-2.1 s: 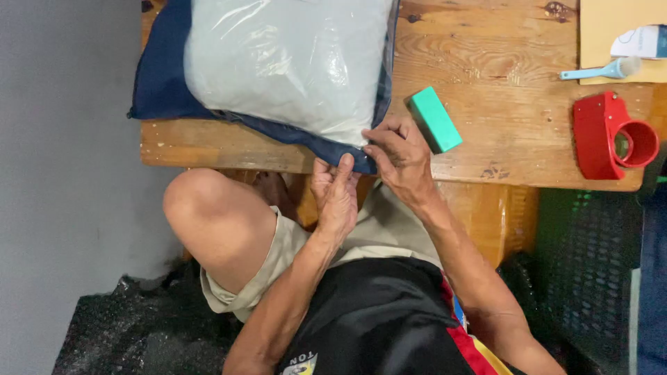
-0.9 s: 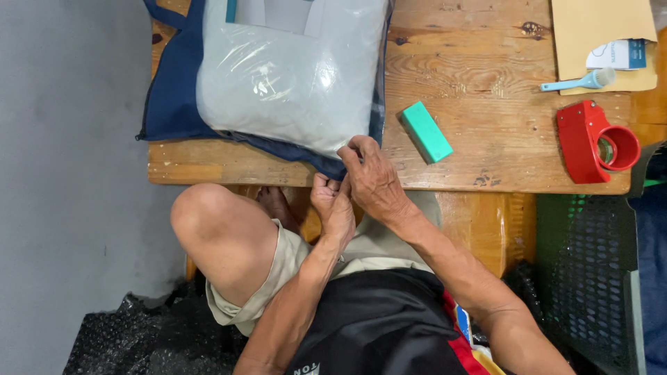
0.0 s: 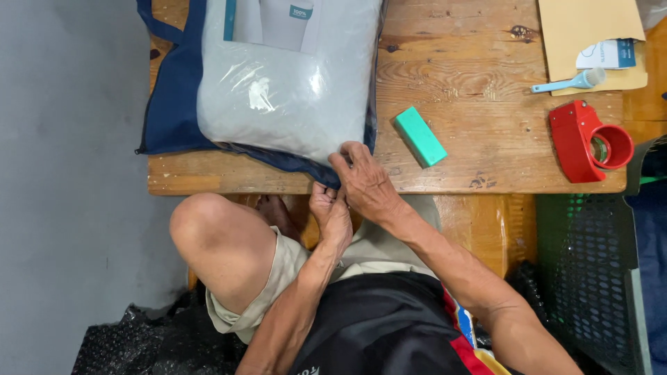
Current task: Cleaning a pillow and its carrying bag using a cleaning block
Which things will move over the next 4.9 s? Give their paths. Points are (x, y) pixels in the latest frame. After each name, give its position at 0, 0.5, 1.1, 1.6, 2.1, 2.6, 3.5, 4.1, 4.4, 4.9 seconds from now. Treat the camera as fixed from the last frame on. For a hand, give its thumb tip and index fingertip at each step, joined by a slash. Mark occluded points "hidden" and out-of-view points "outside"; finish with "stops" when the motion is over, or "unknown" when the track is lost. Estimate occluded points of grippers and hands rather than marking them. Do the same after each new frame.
right hand: (347, 177)/(334, 161) (348, 178)/(335, 162) (360, 174)/(360, 158) (360, 173)/(359, 159) (357, 172)/(359, 160) (358, 174)/(352, 162) (358, 179)/(356, 170) (349, 172)/(370, 168) (358, 170)/(364, 166) (393, 151)/(415, 138)

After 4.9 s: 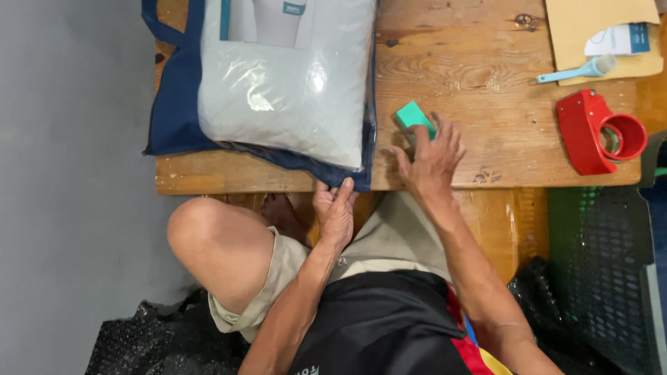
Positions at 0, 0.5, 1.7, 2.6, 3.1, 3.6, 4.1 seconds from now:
white pillow in navy and clear carrying bag: (281, 63) (284, 64) (275, 58) (265, 61) (269, 72) (264, 75) (261, 72)
green cleaning block: (417, 125) (320, 167) (297, 164) (412, 91) (304, 129) (265, 142) (403, 46)
left hand: (351, 176)/(337, 170) (349, 185)/(339, 184) (281, 217)/(274, 215) (302, 124)/(311, 123) (305, 142)/(311, 154) (287, 170)/(292, 170) (298, 150)/(297, 149)
right hand: (392, 147)/(413, 132) (321, 181)/(316, 172) (299, 172)/(295, 151) (402, 99)/(433, 83) (312, 145)/(306, 125) (271, 155)/(262, 140) (391, 67)/(418, 44)

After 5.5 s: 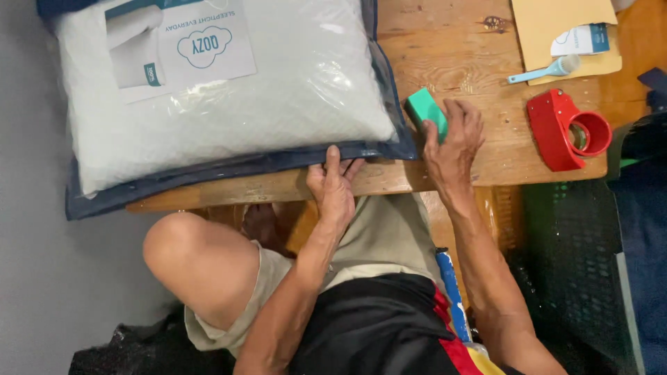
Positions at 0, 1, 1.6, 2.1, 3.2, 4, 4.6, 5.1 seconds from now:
white pillow in navy and clear carrying bag: (221, 78) (221, 79) (222, 75) (204, 63) (208, 75) (208, 71) stops
green cleaning block: (427, 115) (430, 118) (427, 113) (333, 171) (340, 206) (333, 121) (328, 169) (396, 194)
left hand: (333, 145)/(331, 147) (360, 165)/(355, 160) (328, 161)/(328, 155) (335, 185)/(336, 183) (331, 201)/(331, 199) (332, 200)/(333, 198) (329, 199)/(332, 194) (330, 194)/(330, 191)
right hand: (427, 123)/(443, 102) (385, 145)/(370, 150) (421, 131)/(428, 115) (337, 184)/(337, 169) (349, 215)/(345, 208) (333, 147)/(329, 117) (331, 188)/(321, 162) (398, 213)/(396, 176)

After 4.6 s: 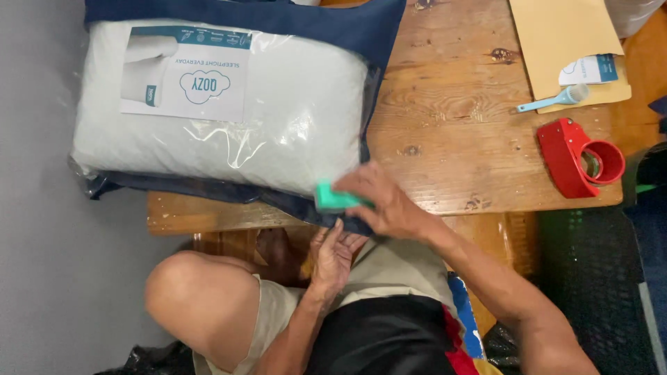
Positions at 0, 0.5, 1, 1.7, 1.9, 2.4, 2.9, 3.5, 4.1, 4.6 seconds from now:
white pillow in navy and clear carrying bag: (227, 102) (228, 102) (246, 103) (264, 114) (266, 116) (301, 117) (320, 103) (329, 68) (335, 55) (343, 77)
green cleaning block: (340, 197) (405, 219) (552, 35) (537, 51) stops
small light blue brush: (557, 100) (557, 100) (557, 100) (557, 100) (557, 100) (557, 100) (557, 100) (557, 100) (571, 86) (577, 82)
left hand: (339, 222)/(343, 217) (340, 218)/(340, 215) (378, 188)/(373, 180) (153, 154)/(103, 171) (156, 155)/(128, 172) (253, 211)/(211, 209) (347, 246)/(297, 221) (298, 189)/(242, 177) (321, 176)/(274, 160) (285, 214)/(286, 215)
right hand: (343, 215)/(333, 189) (409, 238)/(406, 202) (539, 47)/(567, 34) (405, 127)/(408, 107) (404, 125)/(411, 103) (359, 134)/(392, 88) (393, 164)/(412, 132) (422, 105)/(419, 97) (517, 92)/(530, 81) (528, 104)/(558, 79)

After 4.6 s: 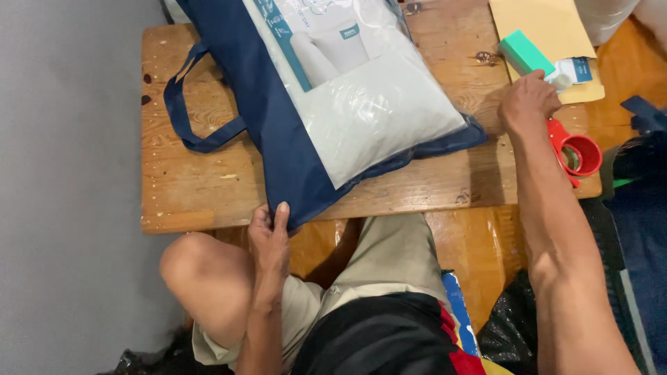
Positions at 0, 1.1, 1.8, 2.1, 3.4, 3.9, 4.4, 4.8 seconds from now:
white pillow in navy and clear carrying bag: (339, 73) (356, 120) (357, 123) (360, 122) (338, 102) (338, 98) (336, 96) (332, 92)
small light blue brush: (555, 82) (315, 220) (324, 212) (324, 223) (357, 199) (372, 189) (418, 172) (419, 175)
left hand: (282, 205)/(283, 207) (288, 226)/(293, 229) (283, 225)/(289, 229) (314, 226)/(313, 225) (328, 195)/(343, 194) (338, 183)/(355, 185) (352, 187)/(366, 187) (360, 184)/(368, 186)
right hand: (512, 105)/(538, 81) (342, 220)/(330, 202) (351, 221)/(338, 209) (344, 231)/(337, 216) (353, 214)/(353, 198) (367, 205)/(369, 189) (410, 188)/(412, 172) (405, 191)/(408, 176)

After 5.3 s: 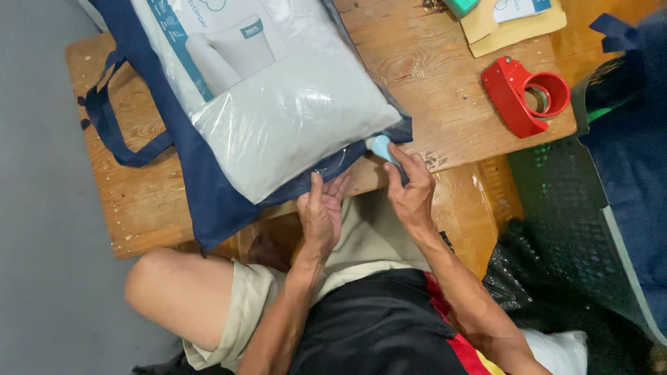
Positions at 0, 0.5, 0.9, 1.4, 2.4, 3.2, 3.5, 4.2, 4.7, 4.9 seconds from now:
white pillow in navy and clear carrying bag: (250, 83) (253, 72) (256, 67) (252, 66) (256, 82) (308, 89) (307, 88) (287, 88) (285, 85) (278, 86)
small light blue brush: (386, 152) (405, 150) (443, 141) (416, 149) (361, 172) (286, 195) (278, 203) (307, 185) (296, 191) (340, 156)
left hand: (317, 170)/(332, 173) (353, 155)/(367, 158) (364, 142)/(389, 140) (402, 145)/(406, 141) (267, 158)/(213, 126) (246, 212)/(252, 220) (245, 213)/(251, 219) (252, 212)/(257, 211) (283, 193)/(293, 191) (276, 193)/(288, 192)
right hand: (389, 162)/(389, 143) (406, 164)/(410, 147) (441, 156)/(449, 138) (422, 162)/(423, 146) (350, 169)/(368, 128) (290, 203)/(282, 185) (286, 214)/(276, 197) (311, 193)/(305, 173) (306, 198)/(302, 180) (341, 163)/(340, 144)

